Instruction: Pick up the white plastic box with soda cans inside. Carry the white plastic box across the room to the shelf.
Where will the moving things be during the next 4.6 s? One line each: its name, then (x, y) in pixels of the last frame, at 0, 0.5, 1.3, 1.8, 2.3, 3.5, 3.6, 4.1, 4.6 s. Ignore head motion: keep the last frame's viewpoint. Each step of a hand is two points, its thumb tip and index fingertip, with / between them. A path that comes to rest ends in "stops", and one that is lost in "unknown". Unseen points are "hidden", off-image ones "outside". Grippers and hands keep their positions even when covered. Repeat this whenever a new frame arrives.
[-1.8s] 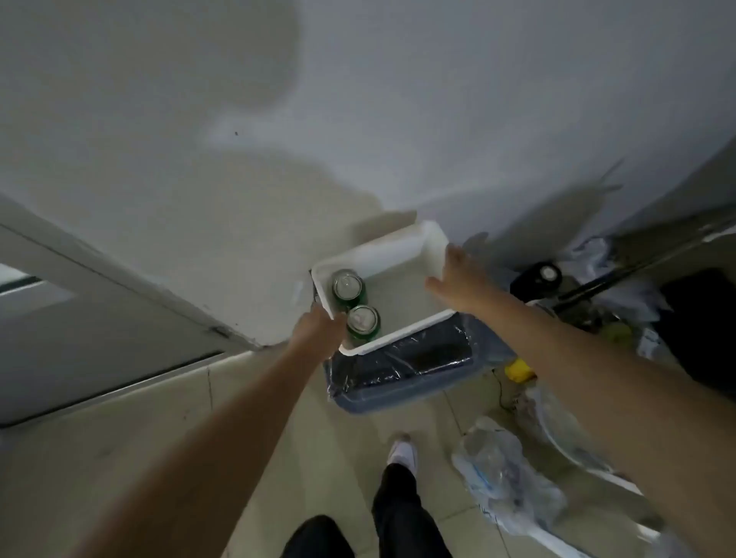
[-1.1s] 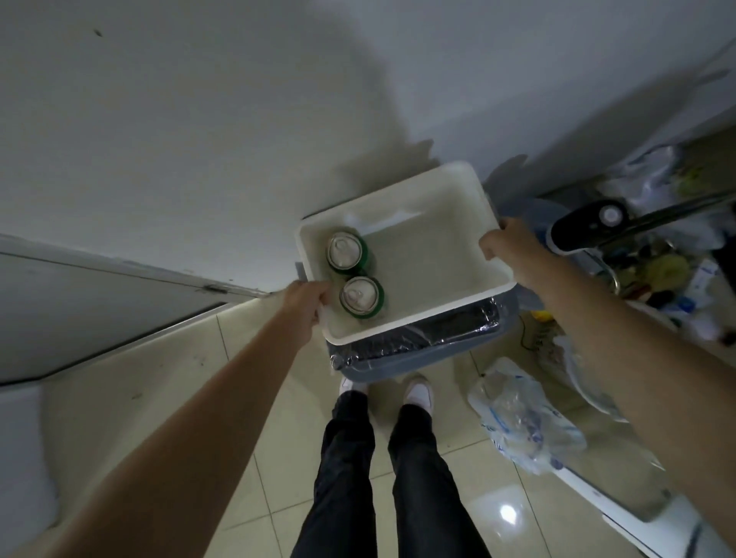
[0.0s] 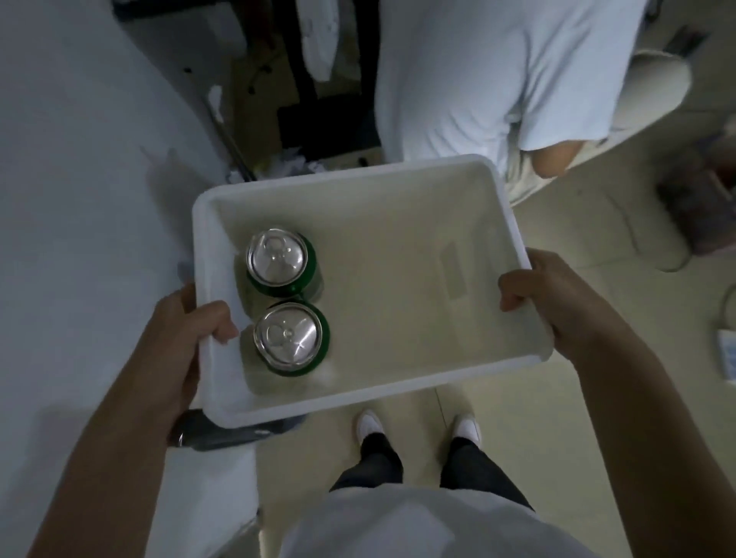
white plastic box: (370, 290) outside outside outside outside outside outside outside outside
green soda can: (283, 263) outside outside outside outside outside outside outside outside
green soda can: (292, 337) outside outside outside outside outside outside outside outside
left hand: (230, 333)/(244, 313) outside outside outside outside outside outside outside outside
right hand: (507, 305)/(481, 298) outside outside outside outside outside outside outside outside

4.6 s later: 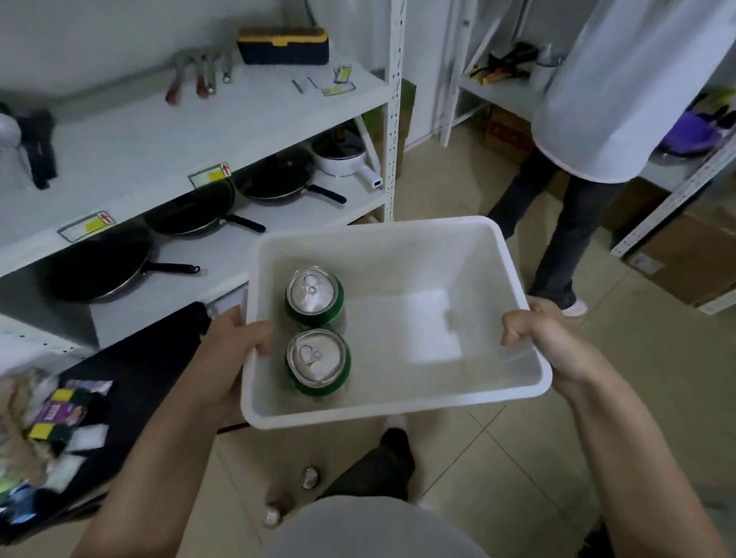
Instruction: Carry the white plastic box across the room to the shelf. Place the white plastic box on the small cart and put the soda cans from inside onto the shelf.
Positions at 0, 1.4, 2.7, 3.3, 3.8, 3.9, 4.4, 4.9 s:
white plastic box: (391, 321) (194, 190) (152, 361) (154, 368) stops
green soda can: (315, 298) (172, 117) (120, 379) (119, 378) (115, 370) (98, 361) outside (98, 73)
green soda can: (319, 361) (221, 168) (154, 363) (160, 367) (147, 359) (131, 349) (8, 157) (142, 80)
left hand: (270, 352)/(275, 329) (196, 202)/(194, 204) (156, 384)/(145, 387) (145, 376)/(126, 378) (139, 377)/(115, 381) (128, 368)/(98, 373) outside (123, 111)/(105, 99)
right hand: (506, 343)/(482, 331) (225, 112)/(209, 126) (139, 318)/(132, 325) (174, 373)/(150, 375) (161, 361)/(140, 365) (147, 352)/(122, 356) (25, 173)/outside (148, 95)/(131, 82)

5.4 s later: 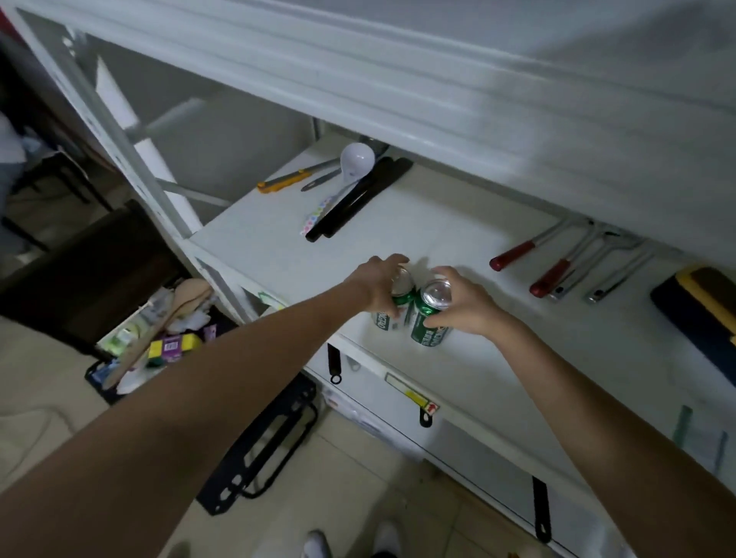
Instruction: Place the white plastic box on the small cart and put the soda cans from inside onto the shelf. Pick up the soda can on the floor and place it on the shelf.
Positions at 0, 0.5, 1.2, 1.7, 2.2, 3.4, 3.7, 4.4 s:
green soda can: hidden outside outside outside outside (251, 325) (475, 342) (495, 339)
red soda can: outside outside outside outside outside (345, 340) (589, 387) (581, 375)
left hand: (396, 319)/(402, 260) (33, 422)/(24, 339) outside outside outside (237, 348)/(260, 269) (481, 361)/(498, 303) (503, 350)/(529, 312)
right hand: (425, 326)/(427, 275) (65, 402)/(78, 327) outside outside outside (317, 355)/(322, 285) (587, 400)/(599, 342) (594, 392)/(593, 326)

